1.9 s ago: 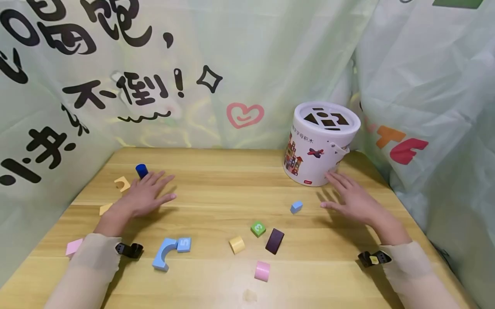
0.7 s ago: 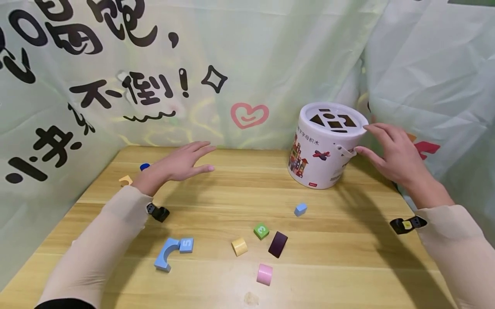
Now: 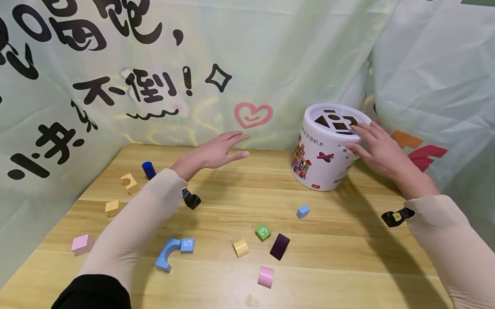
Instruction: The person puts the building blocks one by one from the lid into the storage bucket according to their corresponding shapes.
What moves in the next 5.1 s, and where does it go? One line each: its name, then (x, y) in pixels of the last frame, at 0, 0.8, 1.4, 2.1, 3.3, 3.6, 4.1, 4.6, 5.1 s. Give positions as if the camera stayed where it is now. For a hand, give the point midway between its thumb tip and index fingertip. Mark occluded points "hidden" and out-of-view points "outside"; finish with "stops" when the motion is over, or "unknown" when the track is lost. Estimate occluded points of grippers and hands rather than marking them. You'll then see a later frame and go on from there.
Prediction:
white shape-sorter bucket: (328, 147) (315, 151) (303, 155) (282, 159) (250, 169) (240, 172) (231, 172) stops
left hand: (251, 145) (289, 133) (293, 136) (266, 140) (227, 149) (214, 143) (201, 149) (203, 150) (199, 144)
right hand: (356, 136) (344, 143) (330, 150) (316, 150) (278, 158) (265, 163) (255, 164) stops

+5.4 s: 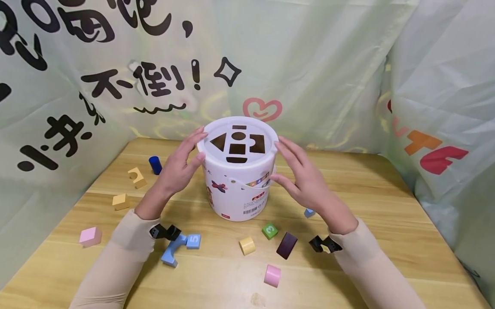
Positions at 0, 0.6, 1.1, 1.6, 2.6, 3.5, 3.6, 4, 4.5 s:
small light blue block: (309, 212) (309, 212) (309, 212) (309, 212) (312, 213) (311, 210) (310, 206) (309, 175) (298, 144)
right hand: (279, 161) (308, 180) (325, 190) (319, 200) (316, 212) (316, 209) (315, 204) (314, 174) (303, 143)

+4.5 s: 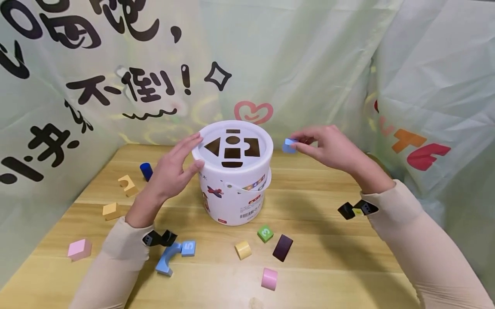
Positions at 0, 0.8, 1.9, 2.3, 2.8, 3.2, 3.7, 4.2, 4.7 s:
small light blue block: (290, 146) (246, 124) (233, 126) hidden hidden hidden hidden hidden hidden
right hand: (295, 145) (250, 121) (235, 124) (238, 122) (254, 123) (270, 127) (288, 158) (295, 189) (292, 212)

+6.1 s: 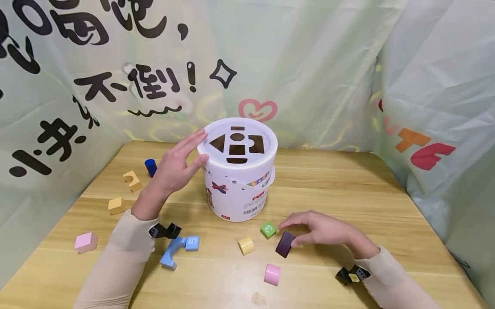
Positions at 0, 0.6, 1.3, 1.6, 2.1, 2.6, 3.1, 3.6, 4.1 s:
dark purple triangular block: (285, 244) (287, 246) (285, 240) (285, 234) (289, 229) (292, 231) stops
right hand: (289, 238) (290, 242) (291, 240) (292, 234) (296, 231) (295, 229) (296, 229) (296, 228) (289, 237)

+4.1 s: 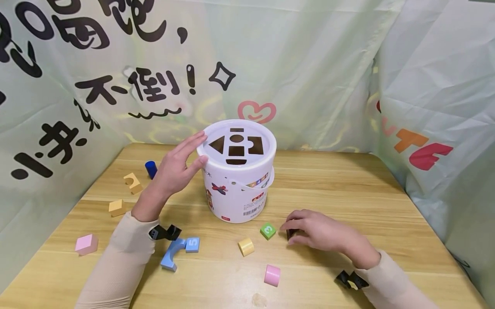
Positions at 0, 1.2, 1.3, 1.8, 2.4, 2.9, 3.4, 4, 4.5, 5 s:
dark purple triangular block: (292, 233) (291, 209) (291, 205) (291, 184) (271, 151) (253, 139) (233, 131) (218, 139) hidden hidden
right hand: (289, 238) (293, 214) (293, 211) (294, 189) (275, 155) (255, 143) (234, 133) (220, 140) (220, 143) (234, 139)

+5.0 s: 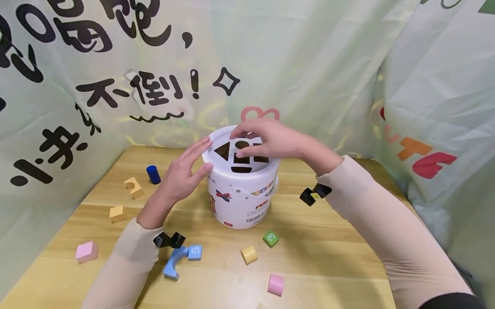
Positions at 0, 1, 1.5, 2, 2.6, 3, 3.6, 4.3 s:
green number block: (271, 239) (271, 239) (271, 239) (271, 239) (271, 240) (273, 243) (278, 235) (292, 175)
right hand: (239, 147) (282, 216) (281, 246) (277, 238) (274, 239) (276, 245) (279, 237) (294, 177)

